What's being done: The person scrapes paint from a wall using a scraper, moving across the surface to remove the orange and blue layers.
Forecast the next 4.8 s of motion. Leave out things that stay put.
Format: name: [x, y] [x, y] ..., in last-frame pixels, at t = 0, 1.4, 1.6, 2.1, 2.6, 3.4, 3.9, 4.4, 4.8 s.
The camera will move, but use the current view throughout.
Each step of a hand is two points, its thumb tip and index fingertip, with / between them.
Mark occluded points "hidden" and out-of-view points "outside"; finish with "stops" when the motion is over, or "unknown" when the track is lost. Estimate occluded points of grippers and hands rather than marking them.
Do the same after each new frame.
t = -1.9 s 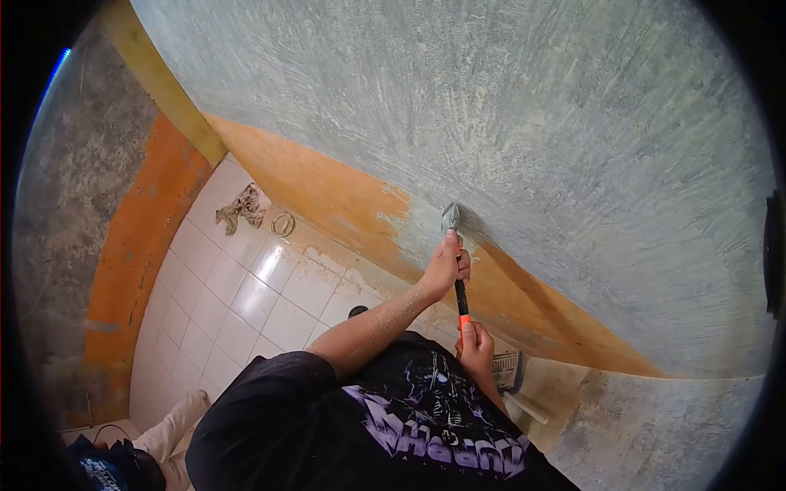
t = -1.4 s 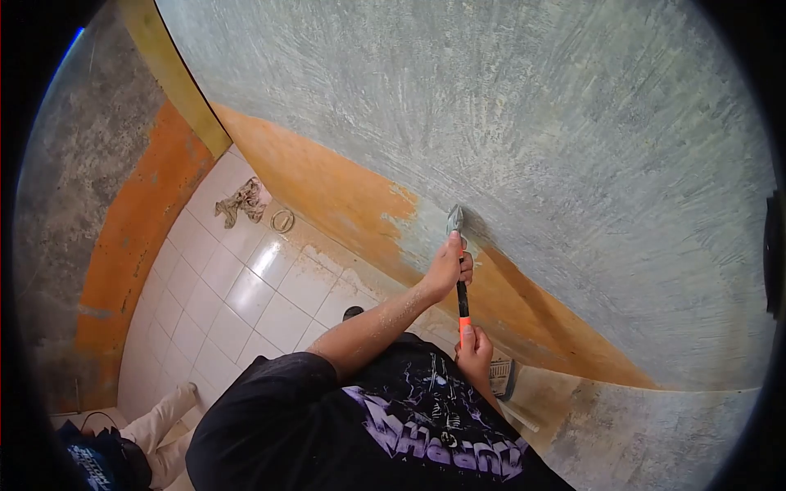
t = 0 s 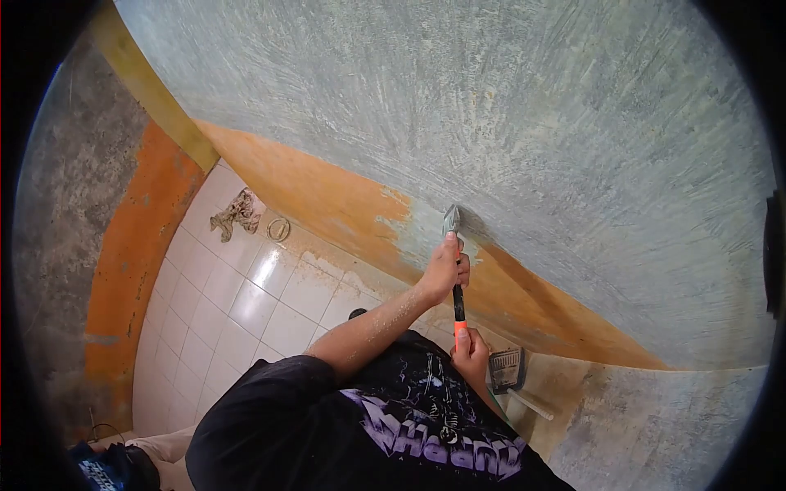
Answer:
paint scraper with black and orange handle: [457, 282] [456, 279] [462, 282] [452, 278] [428, 261] [453, 273] [455, 277] [427, 258] [437, 268]
left hand: [450, 230]/[458, 253] [446, 228]/[456, 249] [449, 229]/[461, 250] [442, 227]/[452, 248] [409, 207]/[425, 226] [443, 223]/[451, 246] [446, 227]/[455, 248] [410, 205]/[424, 226] [423, 214]/[436, 236]
right hand: [462, 330]/[455, 336] [466, 325]/[459, 333] [471, 328]/[463, 334] [460, 324]/[454, 330] [441, 305]/[438, 312] [461, 321]/[456, 325] [463, 324]/[458, 328] [439, 304]/[437, 311] [447, 314]/[442, 319]

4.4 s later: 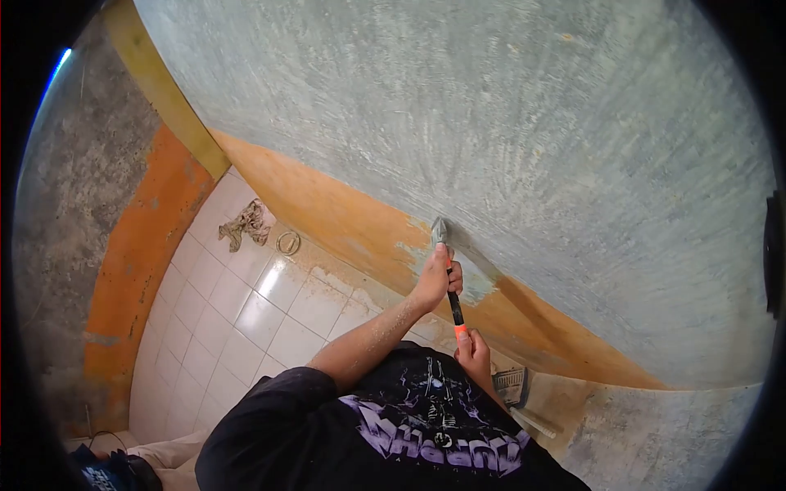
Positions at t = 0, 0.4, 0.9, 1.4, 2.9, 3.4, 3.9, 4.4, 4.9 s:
paint scraper with black and orange handle: [452, 290] [461, 299] [473, 309] [441, 284] [455, 298] [424, 275] [430, 281] [442, 290] [403, 261]
left hand: [439, 239]/[451, 260] [452, 250]/[462, 270] [469, 262]/[477, 282] [426, 234]/[441, 254] [449, 249]/[454, 270] [412, 228]/[423, 246] [421, 231]/[428, 252] [437, 239]/[441, 260] [388, 209]/[399, 227]
right hand: [461, 333]/[457, 339] [468, 342]/[462, 346] [477, 354]/[470, 357] [449, 327]/[447, 333] [459, 343]/[456, 345] [437, 321]/[438, 323] [438, 324]/[435, 329] [445, 334]/[441, 336] [417, 303]/[418, 309]

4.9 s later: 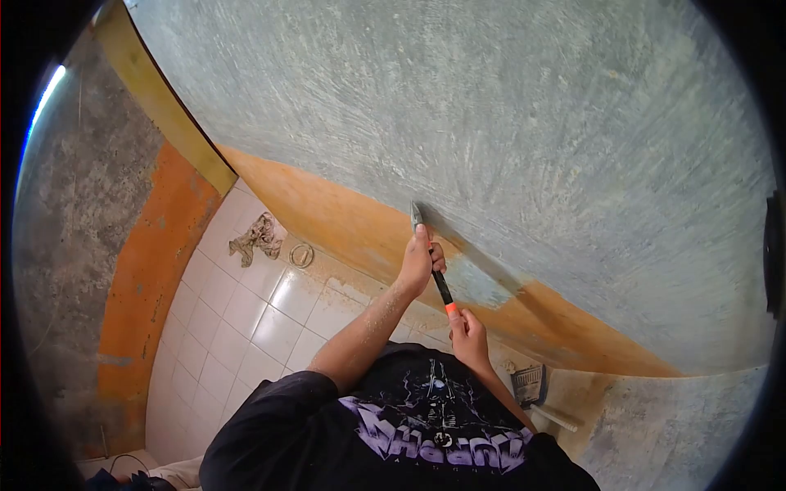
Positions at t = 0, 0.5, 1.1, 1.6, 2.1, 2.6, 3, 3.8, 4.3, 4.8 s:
paint scraper with black and orange handle: [437, 274] [480, 301] [454, 284] [464, 292] [441, 280] [379, 241] [387, 251] [418, 275] [412, 271] [397, 261]
left hand: [421, 223]/[432, 240] [475, 255]/[479, 273] [440, 236]/[450, 252] [450, 243]/[460, 259] [426, 230]/[438, 247] [356, 198]/[371, 212] [372, 205]/[383, 222] [415, 227]/[415, 245] [407, 223]/[408, 241] [387, 212]/[391, 231]
right hand: [453, 313]/[452, 318] [487, 342]/[482, 346] [467, 324]/[464, 331] [477, 331]/[473, 338] [454, 320]/[453, 326] [398, 275]/[402, 285] [403, 293]/[399, 293] [425, 317]/[420, 316] [419, 311]/[415, 311] [406, 302]/[404, 304]

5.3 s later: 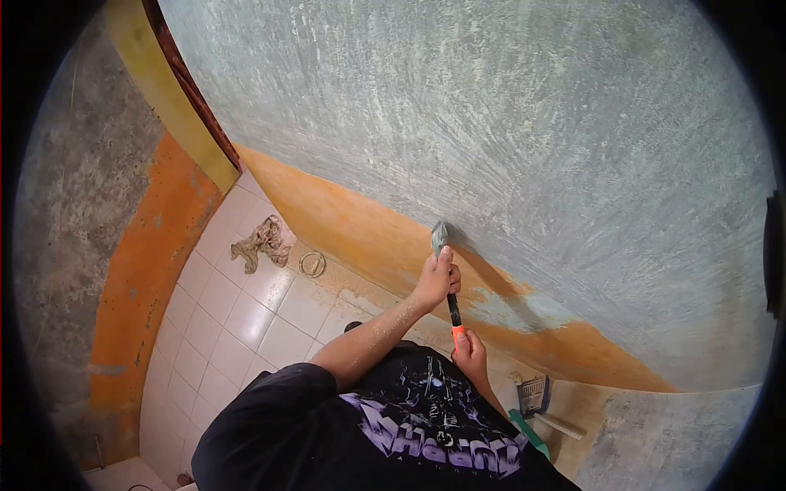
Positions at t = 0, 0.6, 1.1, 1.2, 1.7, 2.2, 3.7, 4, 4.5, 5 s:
paint scraper with black and orange handle: [451, 293] [398, 258] [393, 261] [404, 268] [453, 304] [459, 302] [422, 275] [394, 256] [350, 232] [331, 225]
left hand: [447, 245]/[448, 264] [385, 209]/[392, 228] [386, 212]/[391, 230] [397, 218]/[402, 237] [454, 258]/[455, 275] [458, 257]/[460, 274] [411, 226]/[418, 244] [378, 207]/[387, 226] [335, 185]/[344, 204] [321, 181]/[325, 198]
right hand: [458, 334]/[453, 335] [415, 299]/[412, 303] [404, 304]/[400, 308] [415, 313]/[408, 315] [458, 347]/[450, 345] [460, 343]/[455, 342] [433, 315]/[433, 316] [410, 297]/[411, 301] [363, 270]/[369, 278] [343, 264]/[345, 271]

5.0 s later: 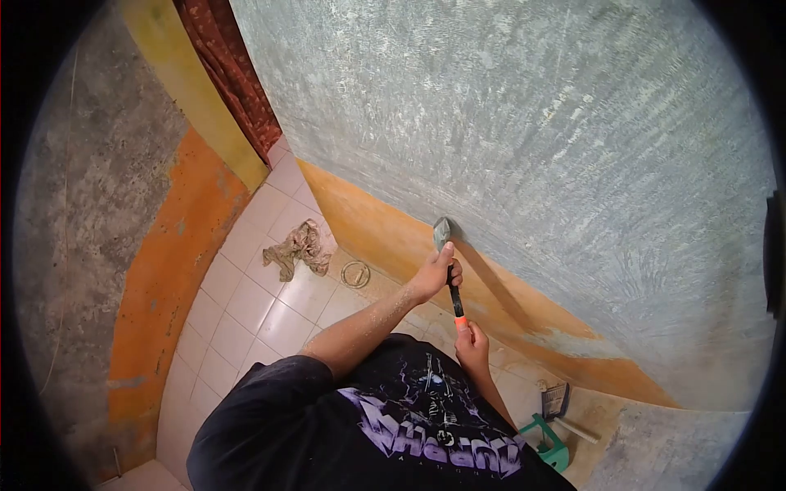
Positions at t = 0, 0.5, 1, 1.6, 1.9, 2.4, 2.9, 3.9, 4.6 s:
paint scraper with black and orange handle: [453, 286] [469, 301] [469, 300] [429, 273] [408, 261] [371, 240] [332, 215] [358, 232] [358, 237]
left hand: [451, 242]/[451, 260] [469, 256]/[468, 272] [470, 256]/[467, 271] [425, 229]/[425, 246] [403, 218]/[404, 233] [366, 197]/[367, 213] [326, 173]/[328, 191] [354, 190]/[356, 207] [356, 195]/[357, 211]
right hand: [462, 324]/[458, 327] [474, 337]/[468, 340] [473, 337]/[468, 340] [438, 312]/[439, 315] [419, 301]/[419, 306] [380, 276]/[383, 283] [342, 249]/[347, 254] [367, 270]/[366, 279] [364, 274]/[364, 282]

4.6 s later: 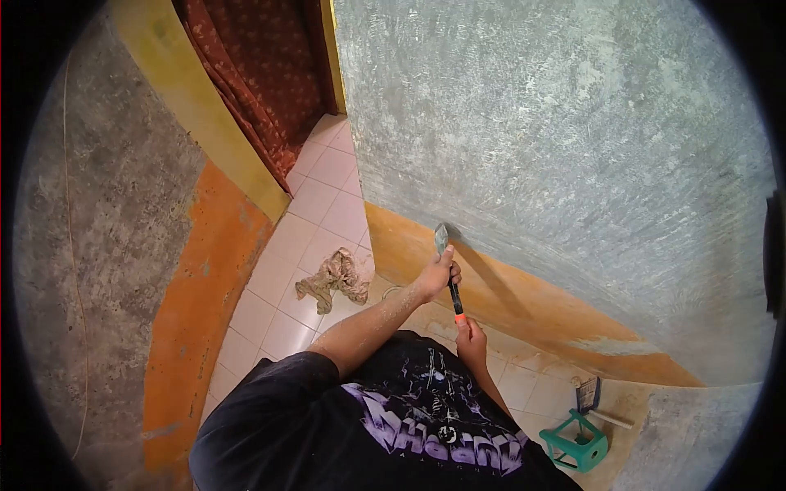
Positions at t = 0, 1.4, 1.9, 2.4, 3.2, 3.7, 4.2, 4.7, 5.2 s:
paint scraper with black and orange handle: [453, 286] [404, 272] [389, 273] [434, 360] [490, 404] [557, 459] [609, 446] [645, 428] [664, 424]
left hand: [450, 245]/[451, 260] [404, 233]/[402, 247] [383, 232]/[388, 246] [430, 325]/[437, 336] [503, 375]/[501, 383] [574, 436]/[573, 442] [621, 418]/[623, 428] [660, 404]/[658, 413] [675, 402]/[674, 407]
right hand: [462, 321]/[459, 327] [410, 308]/[406, 314] [399, 311]/[403, 319] [443, 397]/[443, 396] [475, 437]/[476, 430] [541, 485]/[542, 476] [594, 470]/[591, 464] [633, 447]/[627, 445] [658, 439]/[651, 439]

